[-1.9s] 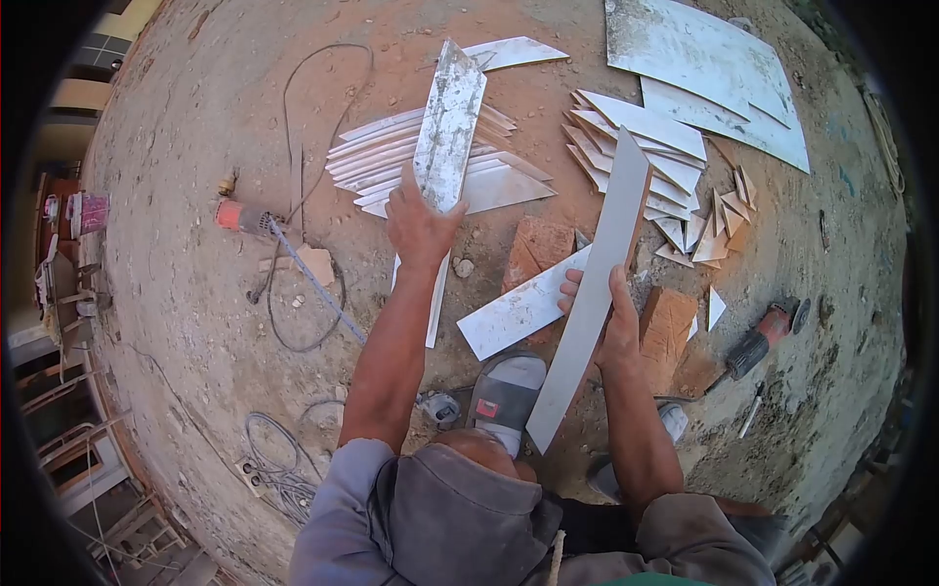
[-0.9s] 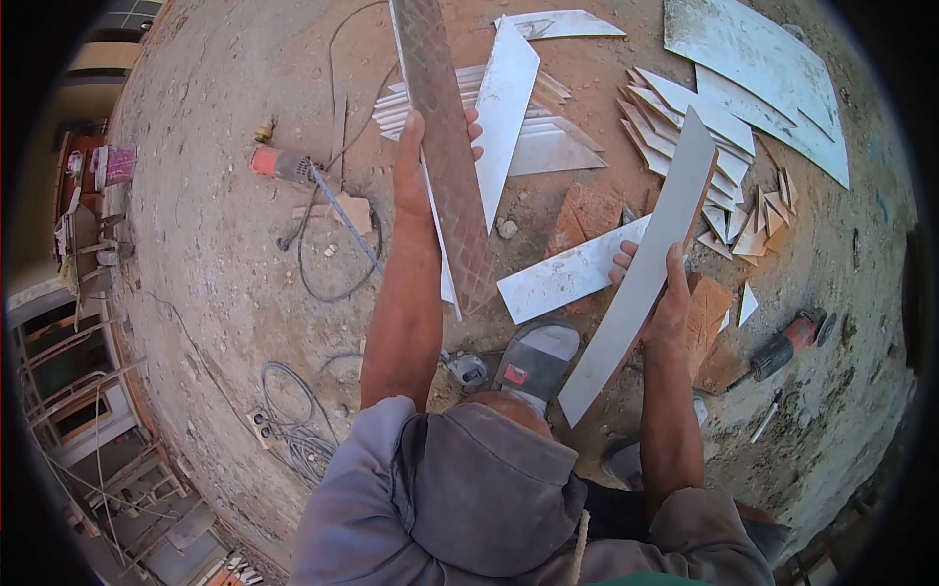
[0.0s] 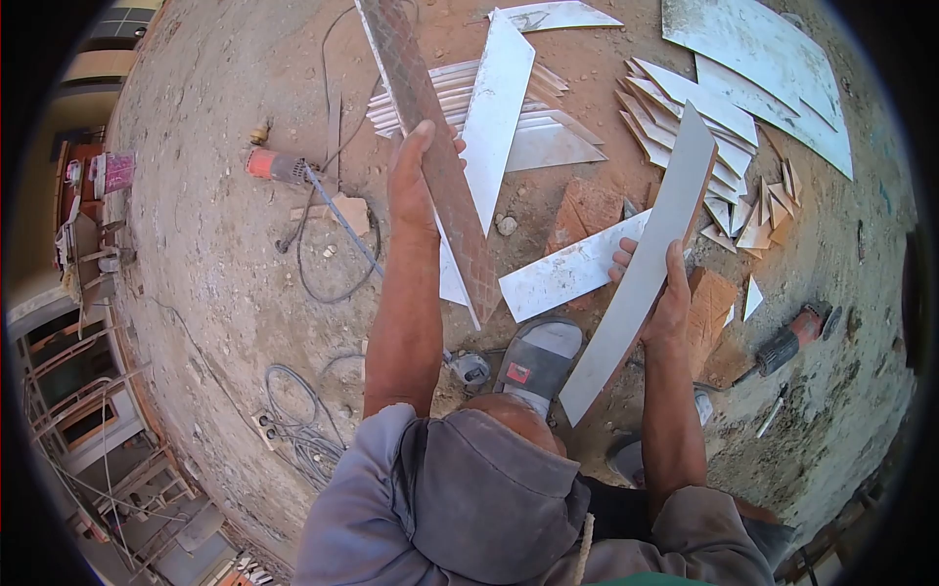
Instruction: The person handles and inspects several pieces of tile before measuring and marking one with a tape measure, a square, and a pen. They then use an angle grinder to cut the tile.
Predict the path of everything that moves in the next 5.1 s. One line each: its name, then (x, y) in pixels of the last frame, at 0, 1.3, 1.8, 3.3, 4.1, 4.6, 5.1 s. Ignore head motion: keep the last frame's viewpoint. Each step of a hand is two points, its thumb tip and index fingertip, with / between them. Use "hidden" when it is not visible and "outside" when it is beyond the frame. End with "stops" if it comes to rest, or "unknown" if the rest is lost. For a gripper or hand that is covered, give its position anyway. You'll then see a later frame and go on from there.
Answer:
dirt-stained long white tile strip: (430, 144) (458, 114) (484, 125) (492, 113) (498, 119) stops
left hand: (419, 125)/(438, 121) (493, 174)/(419, 141) (504, 185)/(447, 148) (510, 168)/(460, 141) (509, 170)/(461, 149) (511, 167)/(456, 140) (513, 167)/(456, 140)
right hand: (680, 243)/(642, 235) (667, 250)/(632, 242) (671, 250)/(638, 242) (659, 254)/(634, 244) (675, 253)/(635, 246) (689, 251)/(642, 239) (688, 250)/(645, 238)

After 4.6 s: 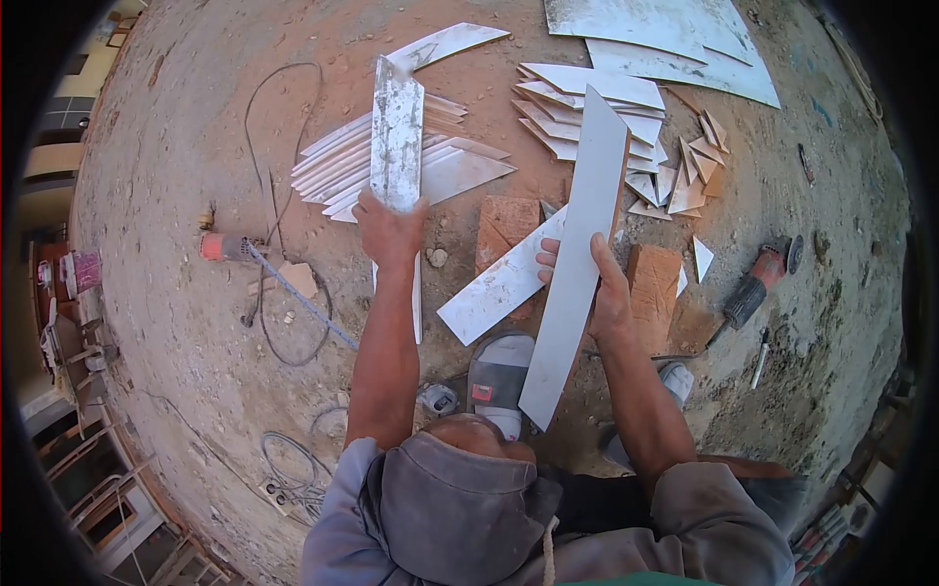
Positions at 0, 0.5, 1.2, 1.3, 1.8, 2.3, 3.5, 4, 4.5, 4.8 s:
dirt-stained long white tile strip: (396, 164) (396, 164) (395, 171) (394, 173) (394, 172) (394, 173) (396, 174) (399, 198) stops
clean long white tile strip: (581, 255) (581, 254) (581, 256) (581, 256) (581, 259) (583, 256) (575, 264) (519, 249) (487, 261) (495, 270)
short speckled white tile with one angled end: (502, 284) (502, 284) (502, 284) (502, 284) (502, 284) (502, 284) (502, 284) (502, 284) (502, 284) (539, 276)
left hand: (424, 203)/(369, 191) (425, 202)/(369, 191) (426, 223)/(364, 202) (426, 223)/(365, 203) (427, 223)/(365, 204) (425, 223)/(365, 205) (433, 217)/(375, 198) (535, 317)/(497, 227) (482, 311)/(458, 255) (489, 315)/(469, 256)
right hand: (602, 235)/(559, 237) (601, 234)/(562, 235) (598, 236)/(561, 235) (597, 237)/(559, 235) (594, 238)/(557, 237) (599, 235)/(561, 236) (604, 231)/(565, 231) (560, 235)/(517, 228) (585, 233)/(571, 235) (601, 229)/(601, 224)

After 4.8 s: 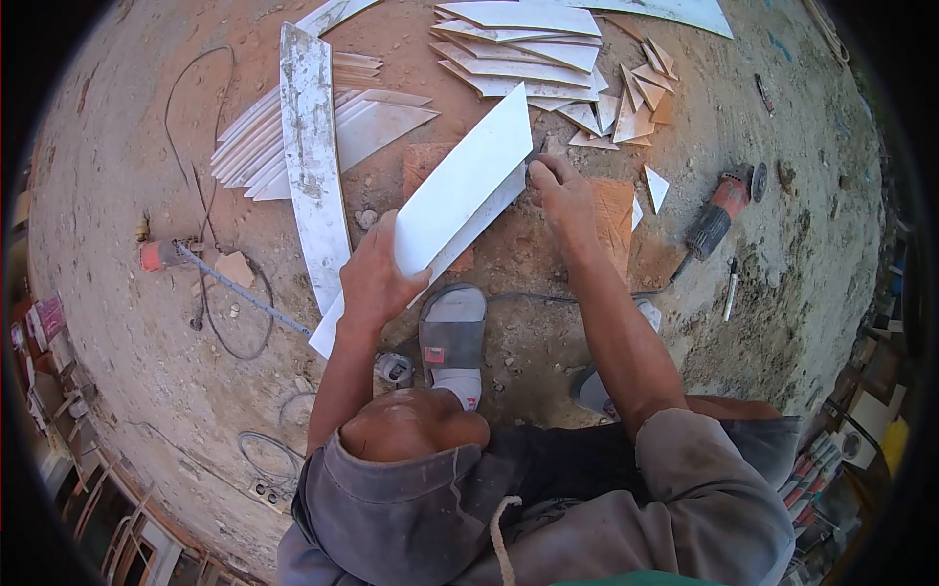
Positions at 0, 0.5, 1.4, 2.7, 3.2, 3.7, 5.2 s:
clean long white tile strip: (428, 223) (424, 239) (318, 138) (308, 121) (310, 163) stops
short speckled white tile with one angled end: (477, 223) (476, 229) (453, 218) (498, 299) stops
left hand: (424, 272)/(393, 213) (421, 281)/(396, 225) (327, 177)/(275, 152) (319, 142)/(290, 123) unknown
right hand: (537, 164)/(538, 159) (527, 171)/(522, 164) (523, 179)/(520, 177) (776, 300)/(775, 255) (851, 209)/(841, 156) unknown

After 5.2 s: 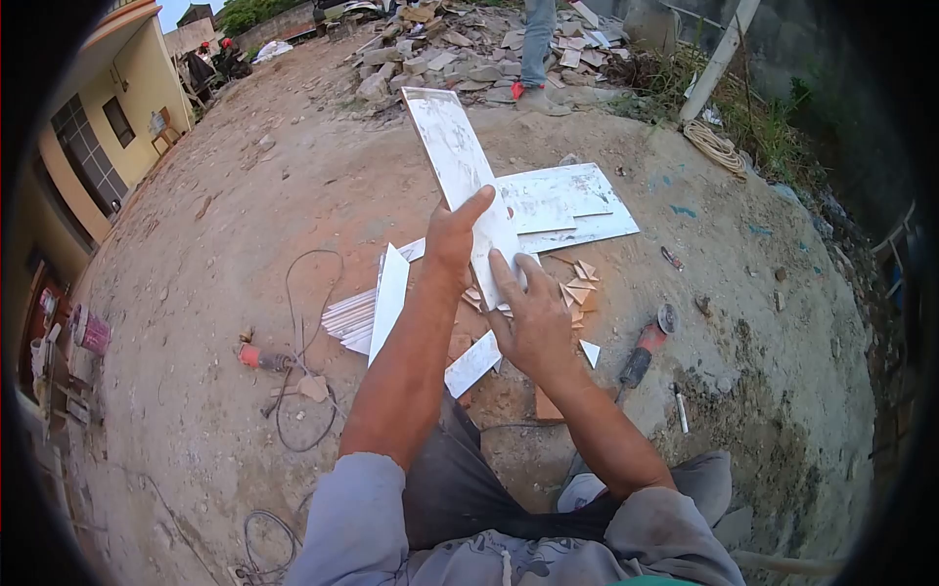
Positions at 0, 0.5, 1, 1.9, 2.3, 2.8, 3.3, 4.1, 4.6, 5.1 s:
short speckled white tile with one angled end: (474, 363) (474, 363) (474, 363) (467, 370) (467, 374) (462, 376) (459, 380) (464, 372) stops
rectangular smudged white tile: (465, 188) (476, 216) (511, 230) (543, 309) (502, 280) (515, 272) stops
tape measure with extended blade: hidden hidden hidden (412, 461) (412, 461) (412, 461) (412, 461) (404, 458) (442, 424) (455, 418)
white marker pen: (681, 409) (681, 409) (681, 409) (681, 409) (681, 409) (681, 409) (681, 409) (681, 409) (681, 409) (639, 406)
left hand: (486, 186)/(494, 188) (447, 192)/(490, 202) (496, 224)/(490, 228) (461, 385)/(444, 347) (464, 395)/(447, 356) (457, 402)/(433, 368) (395, 404)/(366, 387) (372, 439)/(378, 443) (414, 385)/(425, 390) (446, 385)/(453, 401)
right hand: (493, 306)/(503, 252) (497, 267)/(487, 262) (515, 269)/(511, 265) (554, 328)/(553, 333) (512, 275)/(518, 285) (543, 302)/(555, 298) (491, 352)/(490, 360) (482, 397)/(485, 397) (689, 363)/(689, 361) (678, 391)/(684, 388)

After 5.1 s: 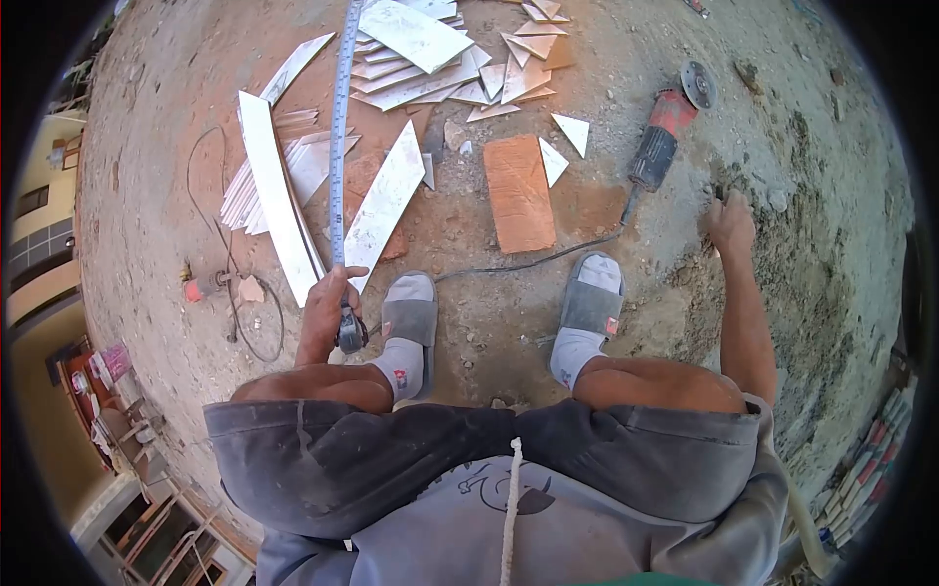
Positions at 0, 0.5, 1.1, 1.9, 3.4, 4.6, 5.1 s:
tape measure with extended blade: (349, 331) (360, 321) (340, 298) (326, 306) (294, 344) (303, 346) (318, 339)
white marker pen: (661, 231) (547, 246) (477, 235) (399, 226) (436, 127) (420, 110) (422, 109)
left hand: (338, 265)/(364, 274) (372, 259)/(398, 272) (363, 257)/(371, 268) (322, 246)/(337, 270) (333, 305)/(343, 331) (324, 303)/(330, 325) (324, 290)/(332, 294)
right hand: (720, 203)/(728, 199) (555, 252)/(560, 243) (363, 272)/(380, 271) (374, 248)/(392, 237) (414, 117)/(424, 126) (405, 119)/(420, 121) (407, 117)/(423, 117)

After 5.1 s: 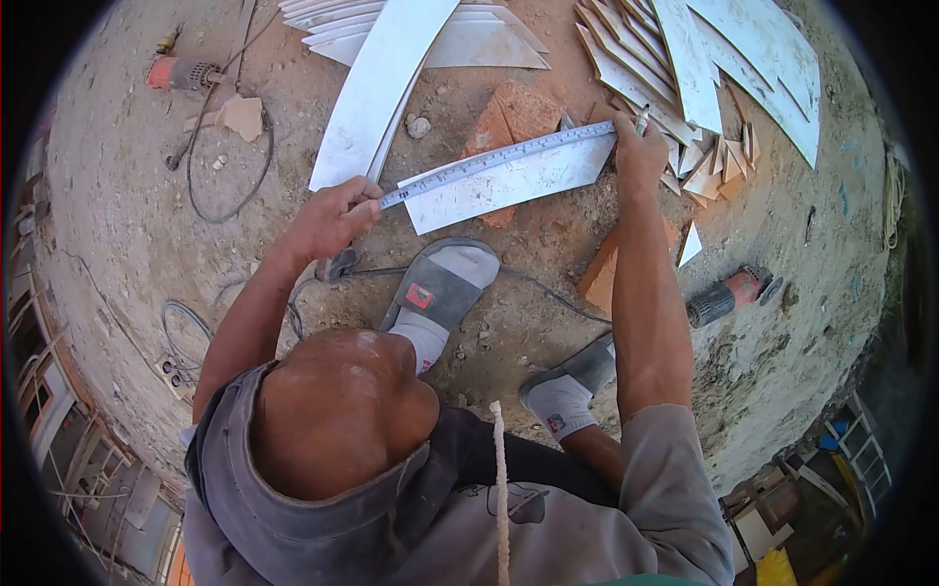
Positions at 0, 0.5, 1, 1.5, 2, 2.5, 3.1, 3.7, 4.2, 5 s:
white marker pen: (641, 126) (641, 126) (641, 127) (643, 134) (645, 131) (645, 129) (643, 127) (643, 148) (641, 142) (641, 133)
left hand: (382, 204)/(380, 211) (399, 184)/(398, 174) (404, 193)/(396, 188) (405, 196)/(400, 192) (405, 198)/(398, 199) (407, 199)/(400, 202) stops

